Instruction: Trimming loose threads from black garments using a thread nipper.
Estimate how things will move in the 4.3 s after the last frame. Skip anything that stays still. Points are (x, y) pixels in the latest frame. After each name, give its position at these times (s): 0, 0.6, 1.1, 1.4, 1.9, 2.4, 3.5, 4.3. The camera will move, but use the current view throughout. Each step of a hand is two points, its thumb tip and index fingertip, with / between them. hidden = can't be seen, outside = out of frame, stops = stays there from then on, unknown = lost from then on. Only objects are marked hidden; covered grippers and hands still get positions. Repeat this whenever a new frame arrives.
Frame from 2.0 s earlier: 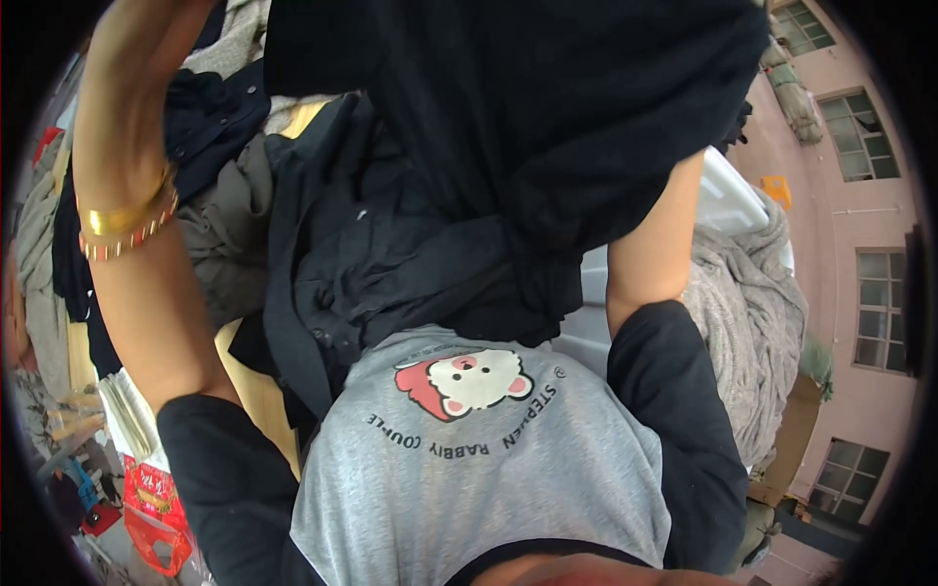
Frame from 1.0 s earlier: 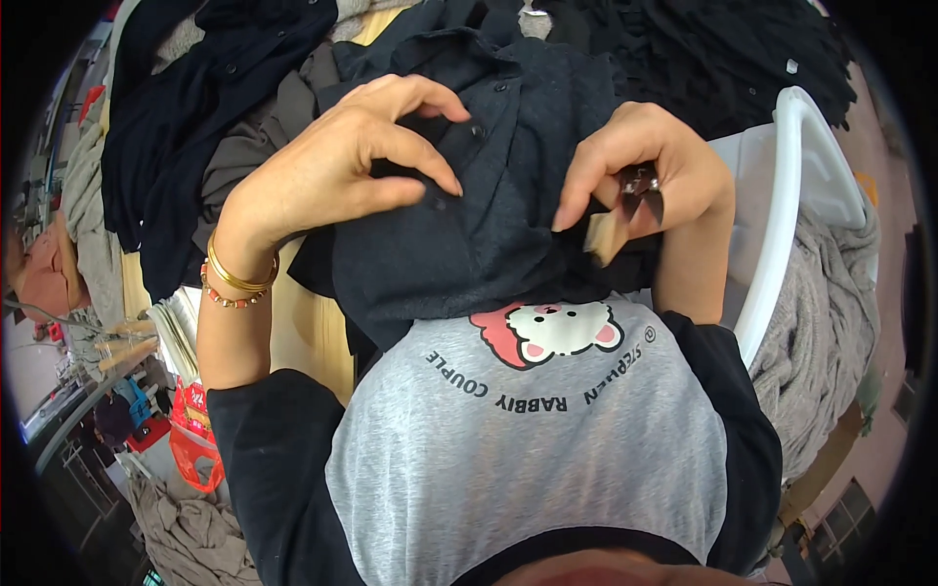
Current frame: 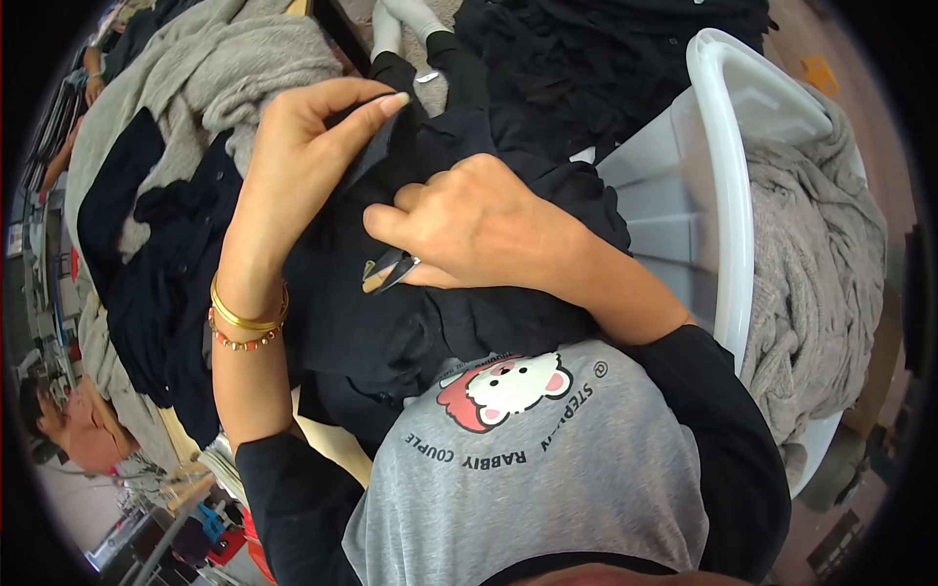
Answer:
metal thread nipper: (396, 270) (428, 172) (457, 99) (461, 100) (488, 82) (553, 72) (480, 102) (476, 108)
black buttoned garment: (432, 300) (439, 197) (433, 189) (433, 193) (422, 194) (451, 206) (434, 214) (437, 208)
left hand: (396, 106)/(393, 104) (417, 87)/(431, 85) (402, 86)/(423, 86) (407, 87)/(424, 90) (408, 85)/(435, 84) (419, 116)/(442, 108) (436, 116)/(453, 118) (423, 118)/(441, 113)
right hand: (398, 265)/(394, 221) (497, 120)/(510, 132) (476, 114)/(452, 74) (478, 112)/(450, 80) (465, 107)/(454, 71) (507, 82)/(509, 78) (475, 129)/(459, 100) (488, 126)/(461, 88)

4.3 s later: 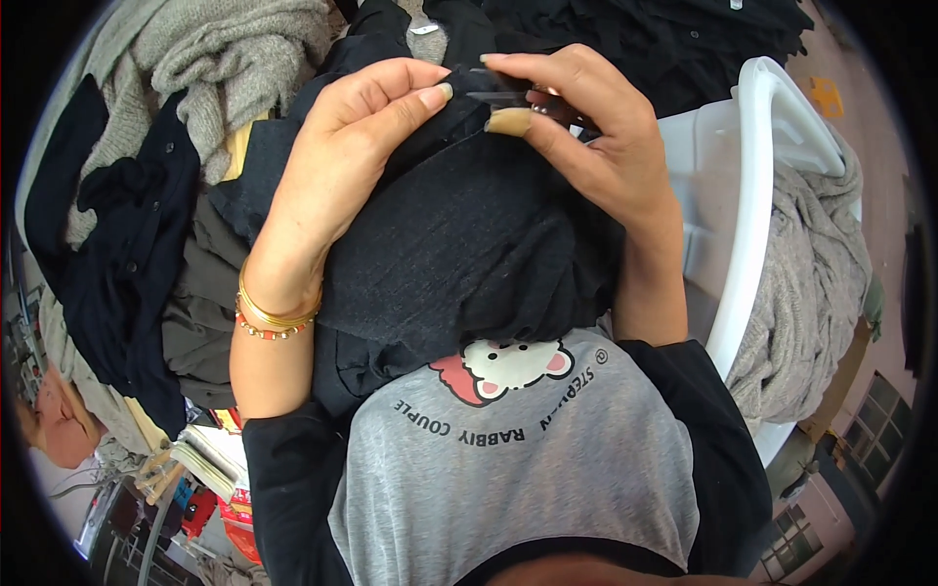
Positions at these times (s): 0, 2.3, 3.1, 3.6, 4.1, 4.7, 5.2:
metal thread nipper: (513, 92) hidden hidden hidden (552, 56) (560, 82) (490, 128)
black buttoned garment: (454, 227) (64, 262) (126, 283) stops
black buttoned garment: hidden (393, 279) (408, 214) (428, 206) (422, 241) (445, 255) (433, 243)
right hand: (521, 116)/(500, 64) outside (564, 19)/(553, 7) (538, 52)/(523, 58) (530, 55)/(517, 55) (515, 79)/(505, 63) (486, 155)/(470, 104)

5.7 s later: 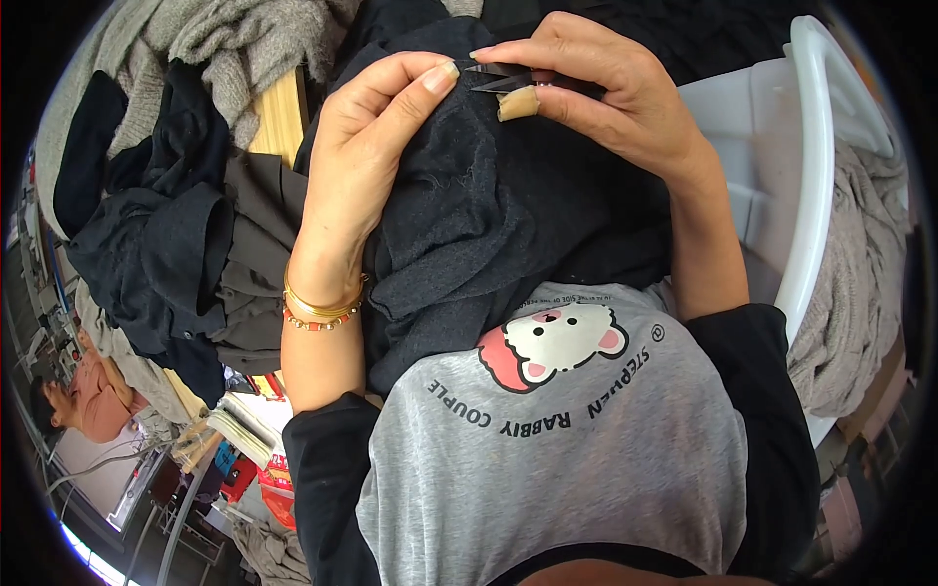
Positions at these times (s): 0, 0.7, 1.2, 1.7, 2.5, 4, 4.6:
metal thread nipper: (513, 78) (523, 79) (647, 50) (534, 80) (636, 64) (527, 53) hidden
black buttoned garment: (469, 198) (470, 206) (483, 183) (476, 197) (490, 197) (461, 205) (461, 374)
left hand: (445, 77)/(463, 69) (450, 81)/(470, 72) (423, 79)/(447, 84) (449, 90)/(469, 85) (458, 86)/(468, 93) (372, 59)/(411, 46) (278, 217)/(288, 165)
right hand: (540, 105)/(514, 69) (551, 101)/(522, 68) (596, 82)/(605, 79) (547, 105)/(500, 55) (590, 107)/(594, 94) (482, 114)/(456, 61) unknown

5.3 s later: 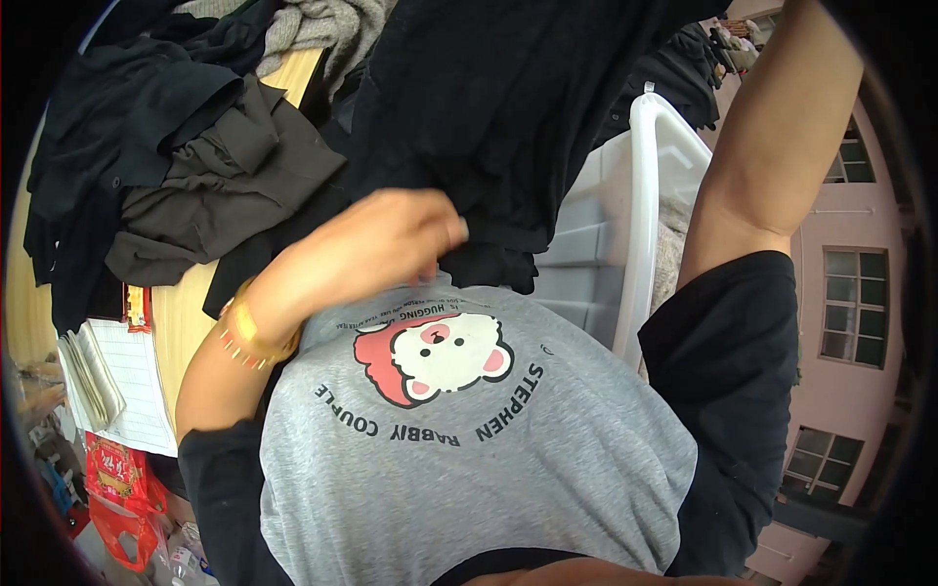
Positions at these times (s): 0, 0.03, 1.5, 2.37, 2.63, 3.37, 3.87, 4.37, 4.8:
black buttoned garment: (506, 95) (506, 94) (524, 40) (516, 62) (520, 69) (405, 127) (268, 57) hidden (233, 63)
black buttoned garment: hidden hidden hidden hidden hidden hidden (518, 177) (518, 177) (461, 154)
left hand: (456, 232)/(445, 244) (443, 200)/(435, 210) (400, 19)/(412, 7) (481, 81)/(488, 47) (483, 99)/(493, 66) (358, 28)/(359, 32) unknown

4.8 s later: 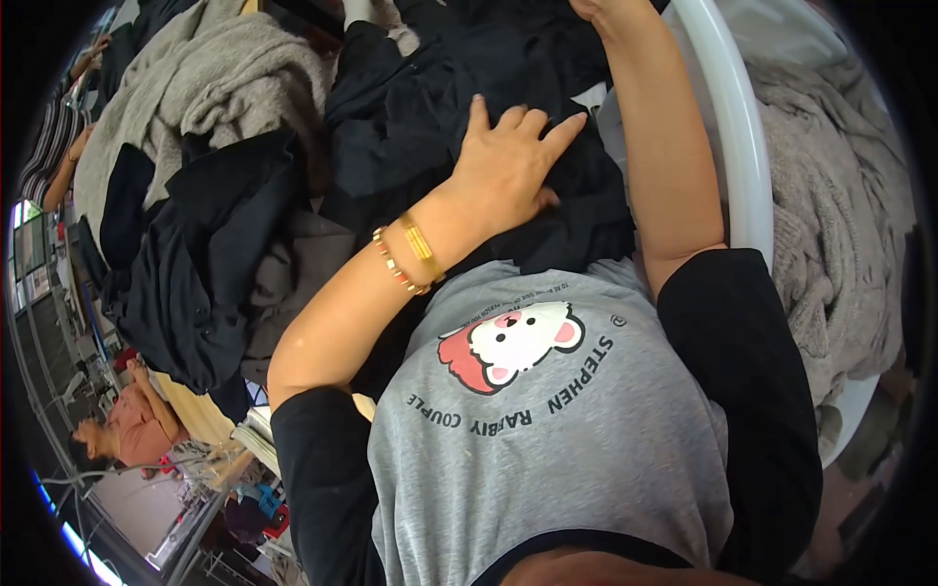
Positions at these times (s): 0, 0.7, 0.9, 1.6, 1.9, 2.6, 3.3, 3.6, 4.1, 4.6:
metal thread nipper: hidden hidden hidden hidden outside (479, 61) (482, 52) (482, 16) (449, 20) (438, 17)
black buttoned garment: (469, 146) (431, 218) (443, 199) (249, 162) (404, 175) (411, 187) (416, 198) (397, 142) (391, 133) (389, 130)
left hand: (546, 183)/(579, 120) (288, 359)/(292, 318) (380, 276)/(379, 231) (192, 101)/(197, 50) (504, 255)/(496, 225) (354, 134)/(321, 147) (415, 82)/(398, 82) (364, 21)/(365, 22) (371, 30)/(372, 23) (380, 32)/(370, 14)
right hand: outside outside/(507, 12) (505, 8)/(506, 20) outside outside/(492, 13) (467, 76)/(470, 85) (470, 59)/(463, 54) (465, 28)/outside (464, 31)/outside (452, 31)/outside

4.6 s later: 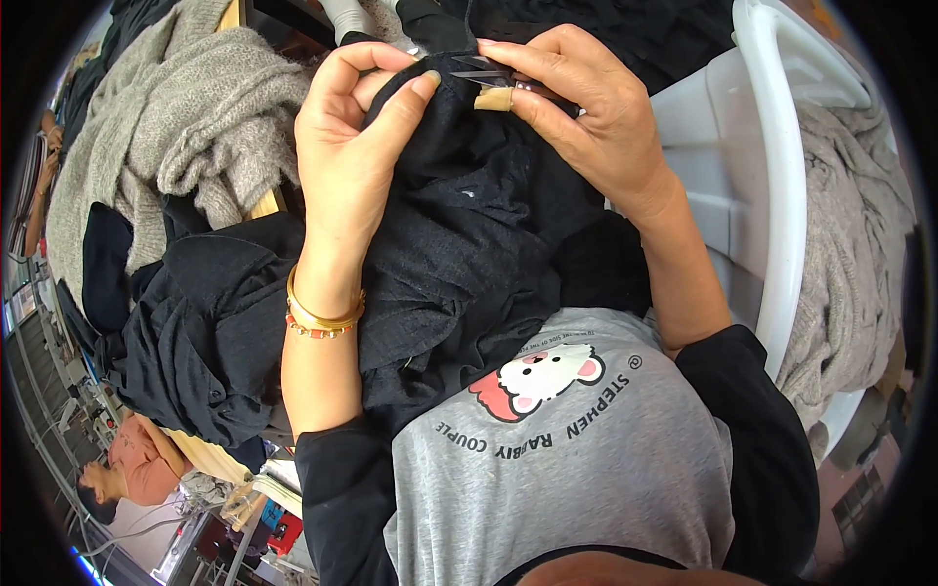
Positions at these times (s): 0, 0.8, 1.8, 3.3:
metal thread nipper: (501, 75) (552, 85) (493, 97) (473, 148)
black buttoned garment: (454, 249) (454, 259) (457, 262) (445, 286)
left hand: (422, 88)/(408, 59) (449, 95)/(451, 67) (430, 101)/(449, 89) (419, 154)/(435, 136)
right hand: (514, 95)/(482, 46) (503, 100)/(497, 77) (520, 110)/(473, 80) (489, 163)/(454, 118)

